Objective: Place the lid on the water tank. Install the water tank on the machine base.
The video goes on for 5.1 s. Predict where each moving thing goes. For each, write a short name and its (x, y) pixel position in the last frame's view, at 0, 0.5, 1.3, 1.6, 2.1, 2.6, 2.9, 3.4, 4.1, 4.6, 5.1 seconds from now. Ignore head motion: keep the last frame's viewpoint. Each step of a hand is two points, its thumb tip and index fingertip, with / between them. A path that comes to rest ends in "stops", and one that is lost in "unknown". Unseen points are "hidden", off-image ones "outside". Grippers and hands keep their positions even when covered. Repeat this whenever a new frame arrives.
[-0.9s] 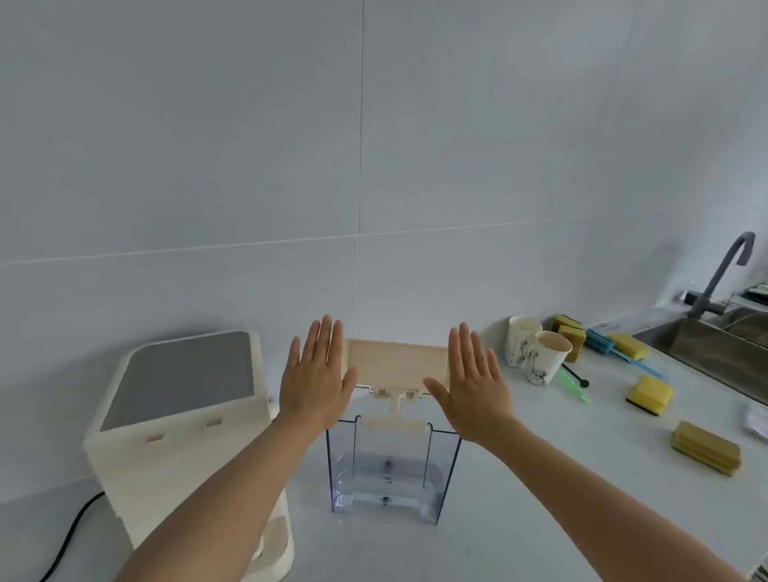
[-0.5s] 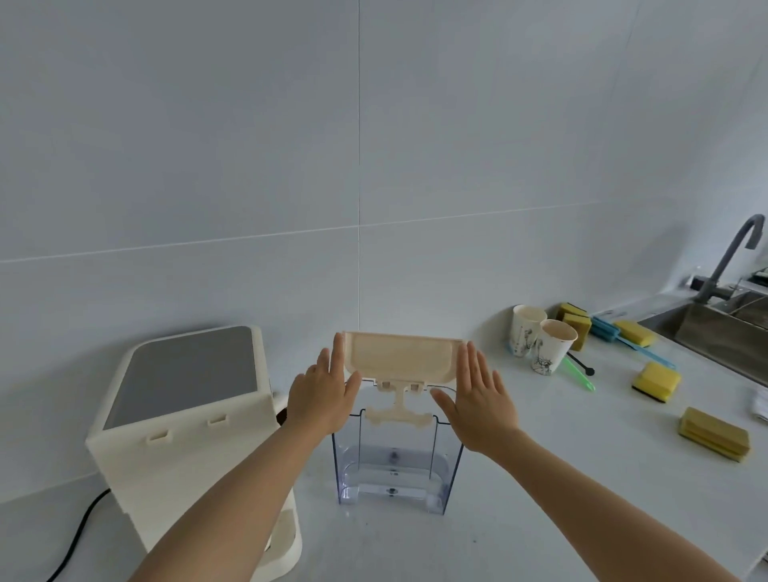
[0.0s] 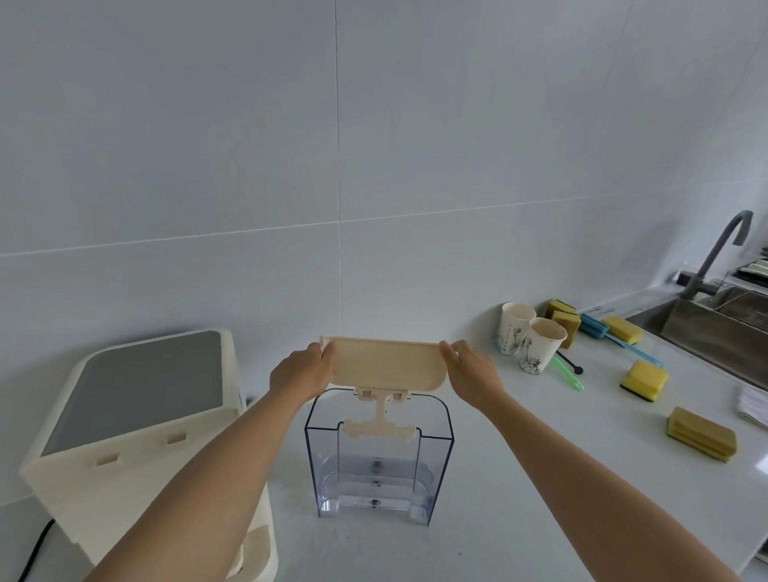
beige tank lid: (384, 364) (387, 363) (378, 401) (376, 413) (381, 415) (376, 411) (373, 420) (374, 437) (371, 430) (372, 429) (375, 438)
clear plastic water tank: (378, 466) (378, 466) (378, 466) (378, 466) (378, 466) (382, 471) (377, 482) (378, 520) (369, 525) (375, 542) (365, 531)
left hand: (326, 343)/(315, 356) (326, 324)/(320, 356) (313, 382)/(294, 406) (312, 401)/(296, 423) (319, 410)/(299, 401) (345, 407)/(317, 423) (341, 401)/(311, 407) (368, 390)/(367, 387) (395, 456)/(355, 412) (410, 479)/(349, 437) (387, 492)/(348, 433)
right hand: (449, 347)/(450, 355) (445, 338)/(455, 363) (440, 399)/(427, 398) (439, 418)/(427, 402) (439, 398)/(435, 377) (412, 398)/(415, 407) (405, 421)/(416, 435) (369, 461)/(395, 476) (363, 382)/(377, 363) (343, 397)/(344, 365) (366, 397)/(374, 369)

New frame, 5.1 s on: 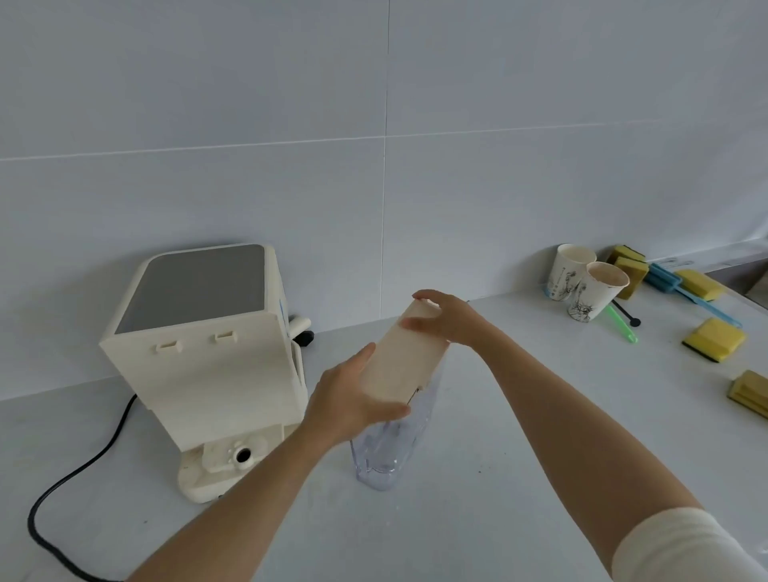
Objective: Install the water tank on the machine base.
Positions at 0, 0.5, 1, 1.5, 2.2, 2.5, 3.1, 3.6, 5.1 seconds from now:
beige tank lid: (406, 354) (407, 354) (414, 358) (416, 354) (369, 335) (287, 322) (177, 309) (192, 329) (197, 345)
clear plastic water tank: (391, 438) (403, 417) (407, 423) (408, 423) (369, 420) (298, 419) (194, 406) (200, 416) (205, 432)
left hand: (412, 403)/(380, 348) (365, 383)/(350, 329) (371, 391)/(346, 327) (385, 407)/(360, 359) (330, 409)/(310, 382) (249, 409)/(235, 364) (135, 400)/(133, 355) (145, 414)/(155, 378) (161, 422)/(158, 385)
right hand: (400, 318)/(411, 294) (438, 333)/(465, 318) (448, 373)/(493, 330) (433, 419)/(459, 361) (399, 404)/(421, 340) (330, 394)/(351, 322) (224, 379)/(251, 317) (228, 395)/(257, 333) (236, 410)/(268, 346)

